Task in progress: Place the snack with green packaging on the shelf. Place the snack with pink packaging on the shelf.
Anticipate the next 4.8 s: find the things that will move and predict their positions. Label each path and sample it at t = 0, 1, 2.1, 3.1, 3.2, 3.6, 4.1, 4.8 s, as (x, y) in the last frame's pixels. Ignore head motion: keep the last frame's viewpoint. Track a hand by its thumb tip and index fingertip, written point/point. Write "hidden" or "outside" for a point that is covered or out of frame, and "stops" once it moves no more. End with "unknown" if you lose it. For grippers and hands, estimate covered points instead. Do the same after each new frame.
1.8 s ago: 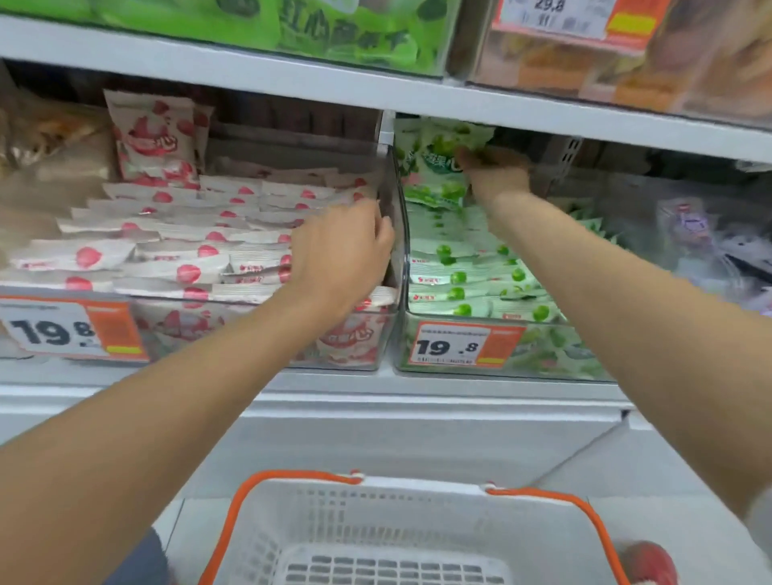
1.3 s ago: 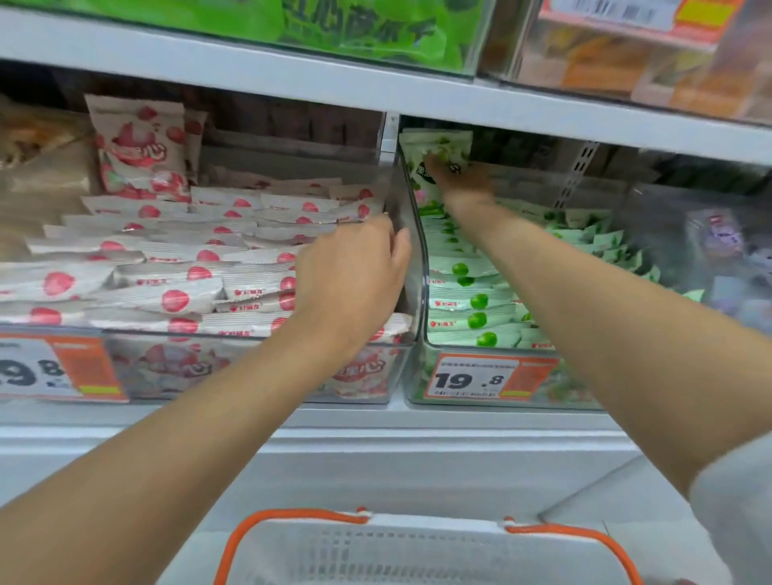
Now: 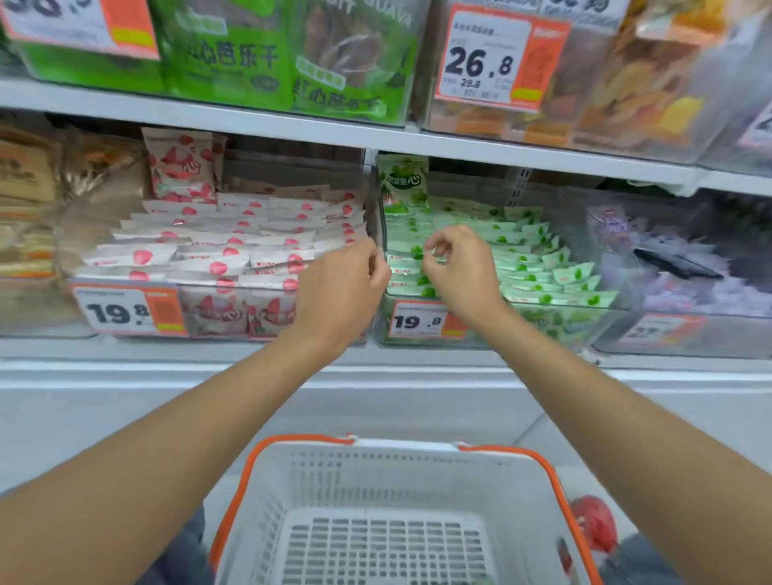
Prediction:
pink snack packet: hidden outside (206, 254) (171, 167) (172, 168) (166, 168) (165, 159) (165, 159)
left hand: (375, 250)/(371, 270) (343, 558)/(340, 564) (152, 202)/(178, 255) (73, 213)/(71, 216) (72, 213)/(71, 215) (74, 211)/(73, 214) (217, 291)/(211, 303) (312, 550)/(308, 566)
right hand: (430, 257)/(425, 251) outside (232, 251)/(237, 274) (188, 173)/(201, 176) (188, 173)/(205, 182) (188, 175)/(203, 181) (275, 279)/(270, 282) outside

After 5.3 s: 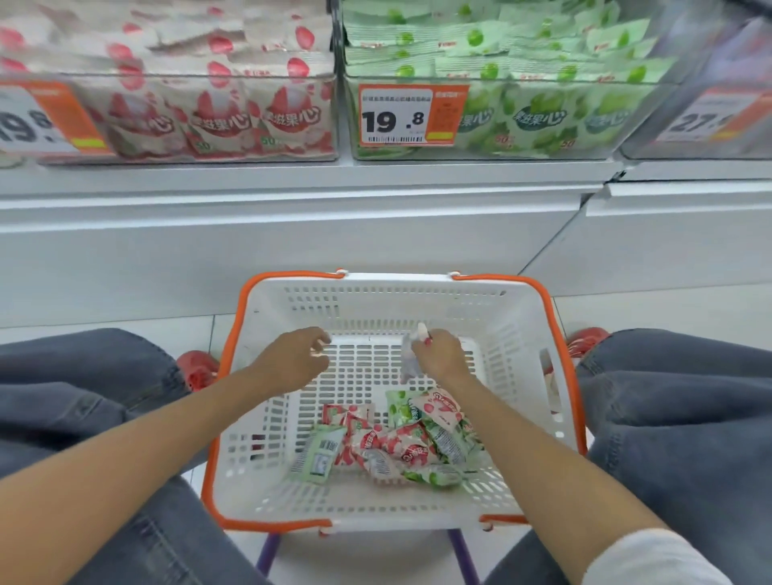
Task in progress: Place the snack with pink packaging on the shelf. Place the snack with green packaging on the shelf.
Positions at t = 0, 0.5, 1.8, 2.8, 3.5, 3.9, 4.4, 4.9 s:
pink snack packet: (415, 350) (282, 223) outside outside stops
green snack packet: (320, 454) (320, 454) (320, 454) (320, 454) (316, 462) (331, 320) (410, 85) outside
left hand: (329, 356)/(330, 342) (282, 185)/(309, 206) outside (279, 327)/(270, 346) (288, 382)/(291, 388) (309, 282)/(306, 324) (367, 18)/(355, 87) outside
right hand: (416, 341)/(418, 356) (294, 218)/(296, 214) outside (373, 327)/(365, 329) (341, 444)/(327, 446) (346, 322)/(333, 318) (399, 101)/(412, 90) outside

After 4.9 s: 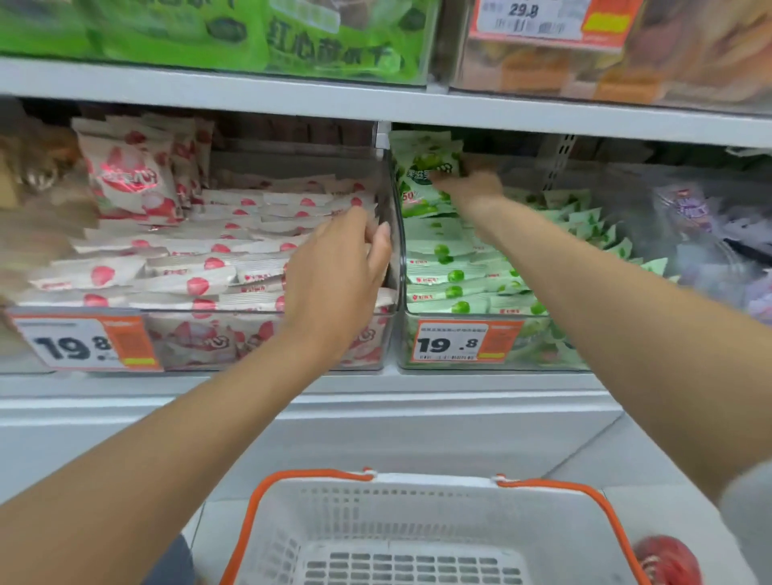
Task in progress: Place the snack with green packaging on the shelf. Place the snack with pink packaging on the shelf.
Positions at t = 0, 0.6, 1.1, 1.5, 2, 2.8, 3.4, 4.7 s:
pink snack packet: outside outside outside outside outside (426, 530) (179, 379) (62, 184)
left hand: (380, 223)/(368, 249) (385, 227)/(374, 251) (385, 226)/(374, 250) (392, 252)/(384, 282) outside (435, 539)/(427, 515) (166, 291)/(176, 351) (35, 242)/(48, 250)
right hand: (428, 163)/(452, 166) (425, 172)/(450, 162) (428, 172)/(453, 169) (467, 227)/(470, 207) outside (444, 483)/(405, 526) (213, 372)/(232, 357) (143, 203)/(181, 186)

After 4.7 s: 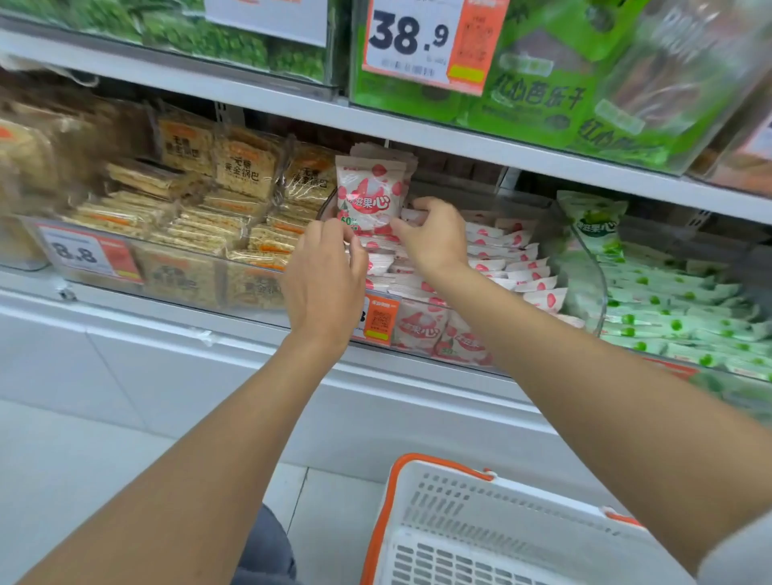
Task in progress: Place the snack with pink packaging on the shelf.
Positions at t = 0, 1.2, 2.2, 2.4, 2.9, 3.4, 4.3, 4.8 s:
pink snack packet: hidden outside (466, 388) (438, 309) (372, 197) (372, 194) stops
left hand: (350, 236)/(349, 242) outside (454, 326)/(436, 347) (425, 245)/(396, 238) (344, 200)/(341, 202) (342, 208)/(329, 154) (358, 265)/(340, 251) outside
right hand: (393, 216)/(412, 207) outside (481, 374)/(475, 378) (450, 312)/(451, 306) (370, 211)/(388, 195) (365, 208)/(395, 189) (462, 287)/(453, 278) outside

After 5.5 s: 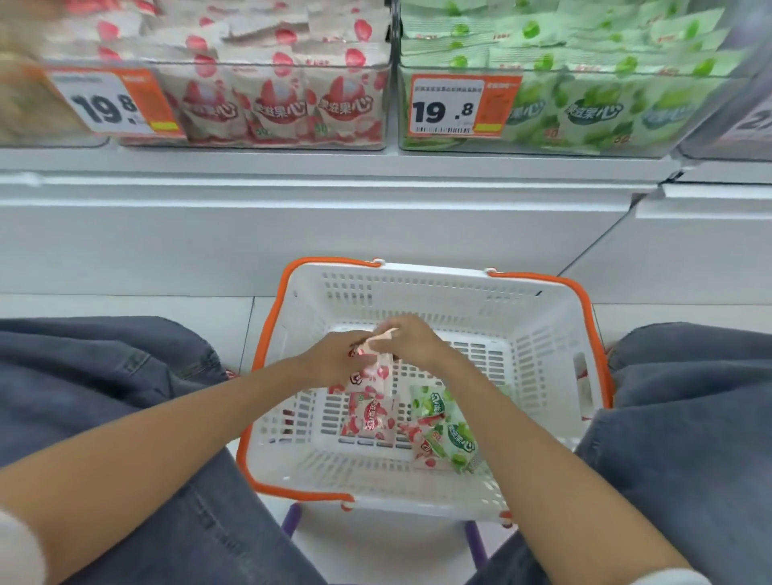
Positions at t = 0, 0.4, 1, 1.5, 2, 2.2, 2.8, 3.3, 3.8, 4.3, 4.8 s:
pink snack packet: (372, 362) (360, 263) outside outside outside outside outside stops
pink snack packet: (369, 416) (369, 416) (369, 416) (369, 416) (369, 416) (369, 416) (369, 416) (369, 416) (360, 395) (356, 221) outside
left hand: (377, 358)/(379, 346) (358, 229)/(358, 257) outside outside outside outside (293, 259)/(294, 271) (322, 374)/(327, 378) (314, 372)/(325, 379) (340, 193)/(327, 232) outside
right hand: (368, 347)/(371, 344) (356, 271)/(354, 269) outside outside outside outside (352, 246)/(342, 244) (397, 409)/(391, 387) (380, 398)/(379, 405) (347, 211)/(370, 202) (106, 12)/outside

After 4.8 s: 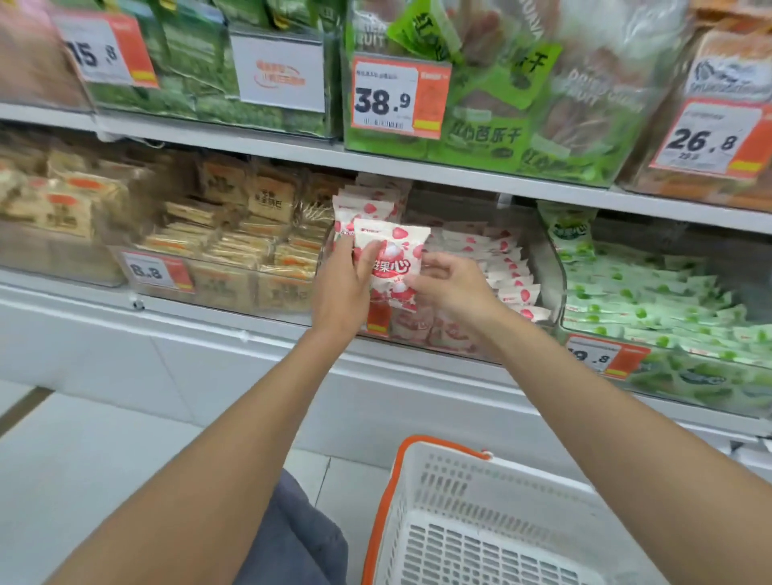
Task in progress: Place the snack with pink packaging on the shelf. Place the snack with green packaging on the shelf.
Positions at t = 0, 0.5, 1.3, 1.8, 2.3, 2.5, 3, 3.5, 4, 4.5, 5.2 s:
pink snack packet: (390, 263) (358, 230) (360, 231) (360, 231) (360, 231) (360, 231) (360, 231) (360, 231) (360, 231) (360, 231) hidden
green snack packet: outside outside outside outside (532, 544) (559, 459) (633, 255) (574, 242) (586, 264) (586, 264) hidden
left hand: (377, 238)/(367, 261) (336, 241)/(331, 216) (409, 338)/(406, 345) (428, 543)/(424, 548) (534, 522)/(511, 528) (567, 439)/(548, 454) (564, 259)/(548, 283) (551, 255)/(535, 284) (555, 270)/(545, 294) (498, 509)/(491, 526) (499, 559)/(495, 568)
right hand: (403, 280)/(407, 260) (373, 240)/(381, 224) (448, 339)/(443, 339) outside (547, 560)/(551, 558) (578, 473)/(573, 459) (647, 259)/(654, 255) (577, 252)/(592, 239) (600, 275)/(621, 259) (569, 538)/(561, 542) outside

